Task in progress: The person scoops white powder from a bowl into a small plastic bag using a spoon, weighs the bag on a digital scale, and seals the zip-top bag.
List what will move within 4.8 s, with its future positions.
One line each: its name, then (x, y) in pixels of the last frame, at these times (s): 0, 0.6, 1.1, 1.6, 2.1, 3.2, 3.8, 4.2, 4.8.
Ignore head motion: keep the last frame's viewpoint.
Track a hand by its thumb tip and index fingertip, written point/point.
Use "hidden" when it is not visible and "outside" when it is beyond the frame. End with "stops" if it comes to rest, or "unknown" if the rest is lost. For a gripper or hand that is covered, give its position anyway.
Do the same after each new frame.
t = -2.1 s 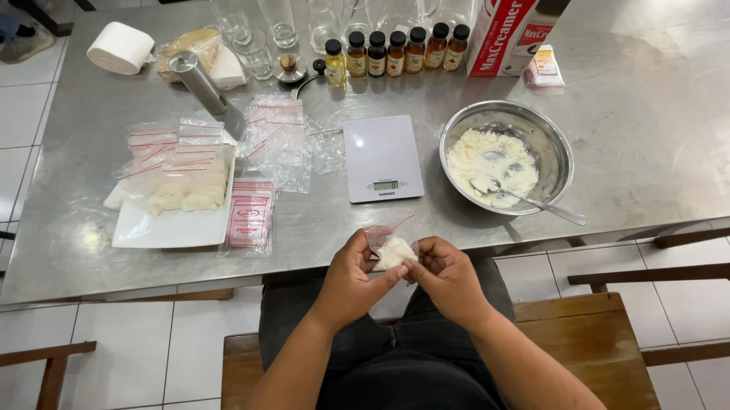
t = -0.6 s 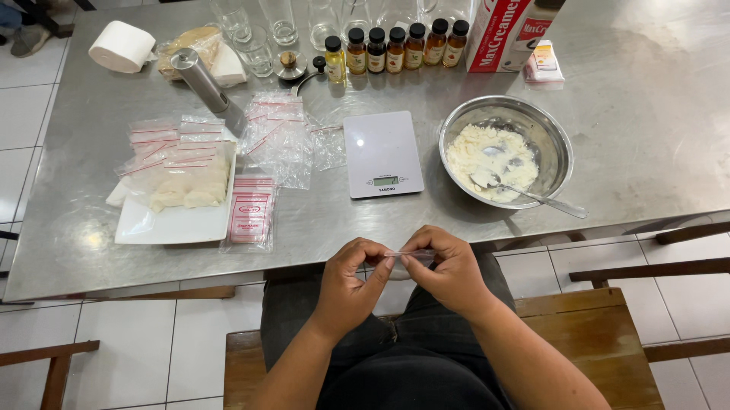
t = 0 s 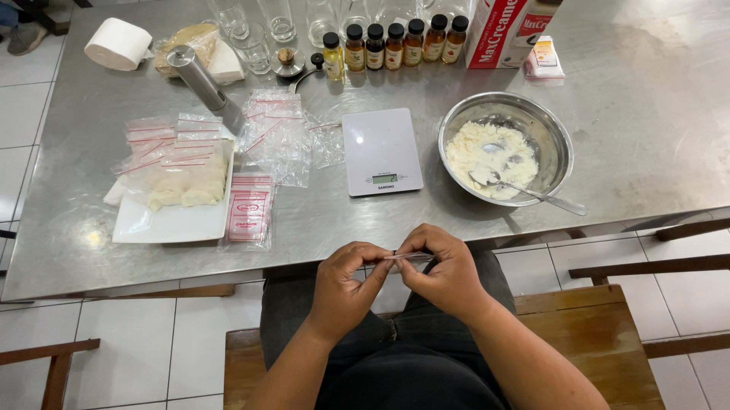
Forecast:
small zip-top bag of white powder: (395, 260) (397, 264) (388, 261) (386, 255) (391, 258) (387, 266) (398, 263) (397, 263) (383, 237)
left hand: (392, 258)/(392, 256) (390, 260)/(391, 262) (370, 255)/(372, 255) (362, 250)/(365, 249) (385, 255)/(385, 252) (399, 259)/(399, 257) (389, 258)/(389, 260) (369, 254)/(374, 255) (385, 254)/(378, 239)
right hand: (397, 261)/(400, 256) (396, 264)/(399, 260) (404, 260)/(409, 259) (412, 254)/(414, 253) (409, 254)/(411, 250) (402, 259)/(407, 259) (409, 260)/(412, 263) (420, 257)/(425, 261) (433, 234)/(428, 231)

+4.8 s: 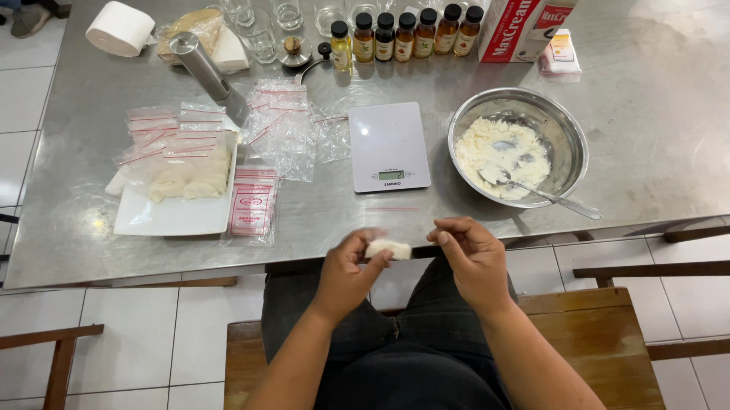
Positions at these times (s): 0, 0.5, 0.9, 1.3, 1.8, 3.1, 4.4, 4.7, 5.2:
small zip-top bag of white powder: (389, 235) (285, 190) (159, 180) (154, 185) (149, 173) stops
left hand: (391, 252)/(384, 236) (281, 208)/(278, 202) (155, 196)/(145, 187) (159, 205)/(121, 202) (193, 206)/(173, 197) (224, 215)/(218, 191) (252, 195)/(245, 216) (359, 208)/(338, 221) (269, 148)/(257, 117)
right hand: (440, 233)/(436, 229) (404, 286)/(412, 302) (413, 284)/(410, 282) (414, 281)/(411, 282) (419, 278)/(414, 279) (421, 272)/(415, 274) (422, 271)/(418, 279) (426, 265)/(419, 274) (426, 264)/(419, 266)

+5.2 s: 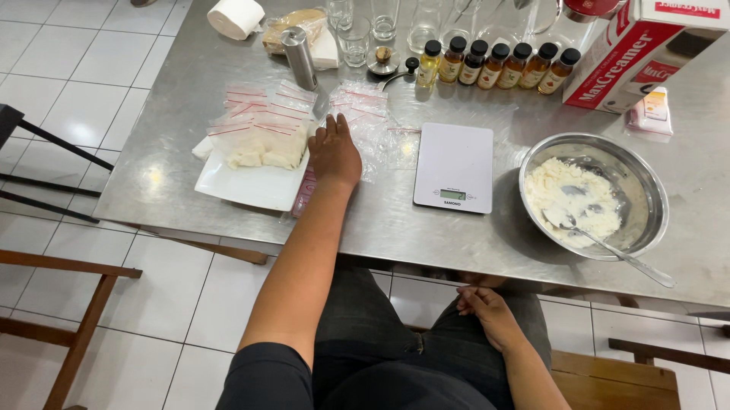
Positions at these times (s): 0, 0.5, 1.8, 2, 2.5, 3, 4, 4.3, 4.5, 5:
small clear zip-top bag with red seal: hidden (336, 130) (424, 208) (444, 241) (445, 261) (448, 273) (451, 274) (446, 281) (447, 281) (457, 294)
left hand: (343, 146)/(339, 116) (334, 134)/(342, 130) (398, 220)/(393, 193) (417, 253)/(414, 225) (420, 259)/(423, 238) (464, 280)/(457, 239) (467, 288)/(468, 247) (464, 292)/(462, 257) (459, 289)/(460, 260) (475, 294)/(474, 269)
right hand: (466, 291)/(457, 292) (467, 290)/(458, 290) (448, 316)/(440, 310) (479, 287)/(475, 281) (468, 261)/(476, 264) (454, 275)/(462, 281) (457, 271)/(461, 282) (458, 274)/(451, 281) (466, 274)/(453, 273) (466, 287)/(463, 283)

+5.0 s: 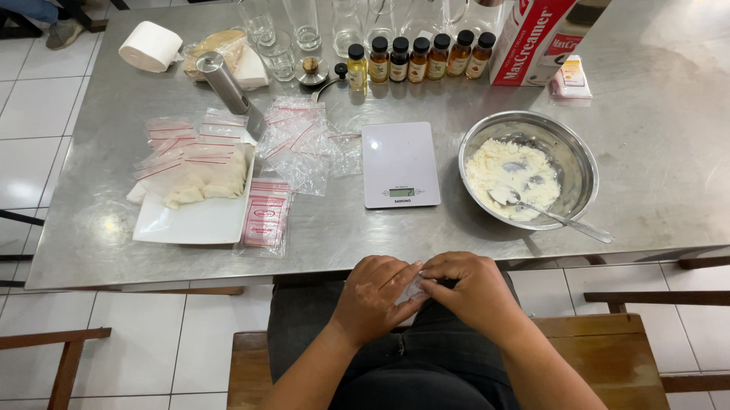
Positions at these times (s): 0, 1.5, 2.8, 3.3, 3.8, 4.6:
small clear zip-top bag with red seal: (413, 293) (429, 265) (470, 218) stops
metal spoon: (549, 214) (549, 214) (593, 178) (545, 173) (577, 185) (561, 200)
left hand: (428, 289)/(422, 265) (443, 272)/(431, 253) (480, 232)/(475, 207) stops
right hand: (421, 283)/(418, 279) (480, 260)/(474, 259) (606, 191)/(600, 184) (584, 179)/(563, 176) (626, 204)/(602, 198) (619, 206)/(595, 201)

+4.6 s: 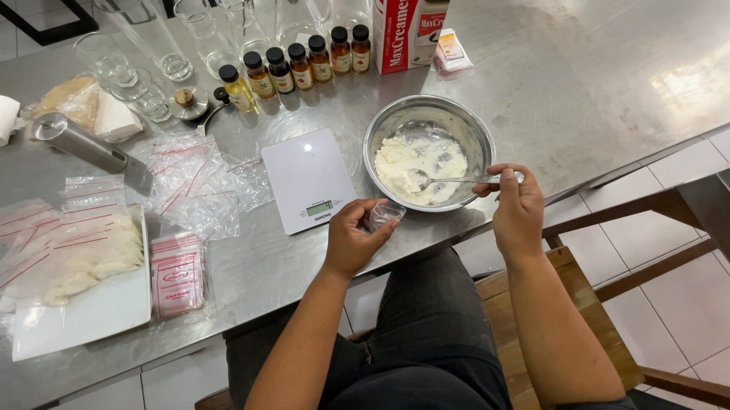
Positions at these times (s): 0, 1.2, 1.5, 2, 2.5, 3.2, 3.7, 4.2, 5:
small clear zip-top bag with red seal: (386, 215) (386, 219) (387, 219) (393, 224) (393, 226) (392, 229) (389, 225) (400, 220) (433, 144)
metal spoon: (461, 180) (452, 191) (443, 193) (435, 201) (444, 201) (470, 175) (461, 183) (448, 182) (448, 182)
left hand: (398, 225)/(386, 202) (404, 229)/(388, 200) (405, 231)/(387, 195) (408, 236)/(394, 193) (406, 232)/(392, 193) (400, 228)/(384, 193) (395, 228)/(373, 192) (409, 222)/(384, 186) (401, 217)/(387, 187)
right hand: (510, 172)/(490, 172) (507, 164)/(484, 173) (491, 164)/(469, 175) (469, 179)/(451, 188) (491, 182)/(469, 189) (530, 162)/(512, 163) (495, 190)/(510, 174) (422, 226)/(418, 213) (453, 150)/(450, 150)

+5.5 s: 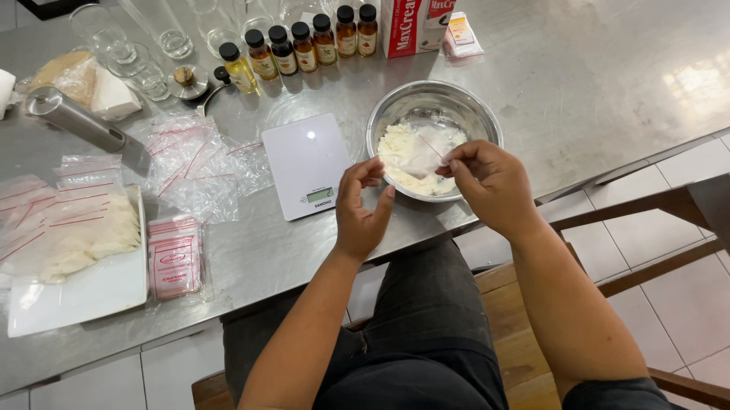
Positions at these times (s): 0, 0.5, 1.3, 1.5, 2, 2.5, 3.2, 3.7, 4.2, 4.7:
small clear zip-top bag with red seal: (424, 154) (431, 151) (428, 155) (426, 155) (428, 145) (406, 169) (295, 144) (303, 148) (296, 150) (298, 151)
left hand: (391, 187)/(376, 160) (415, 174)/(403, 154) (422, 175)/(409, 154) (420, 184)/(395, 146) (380, 163)/(370, 142) (387, 173)/(386, 166) (279, 152)/(281, 150) (286, 158)/(290, 155) (280, 160)/(284, 159) (281, 159)/(285, 159)
right hand: (454, 164)/(446, 161) (472, 156)/(468, 156) (474, 151)/(469, 154) (470, 153)/(465, 154) (461, 148)/(455, 146) (438, 164)/(431, 164) (394, 226)/(409, 238) (398, 222)/(408, 238) (396, 225)/(392, 226) (336, 239)/(354, 229)

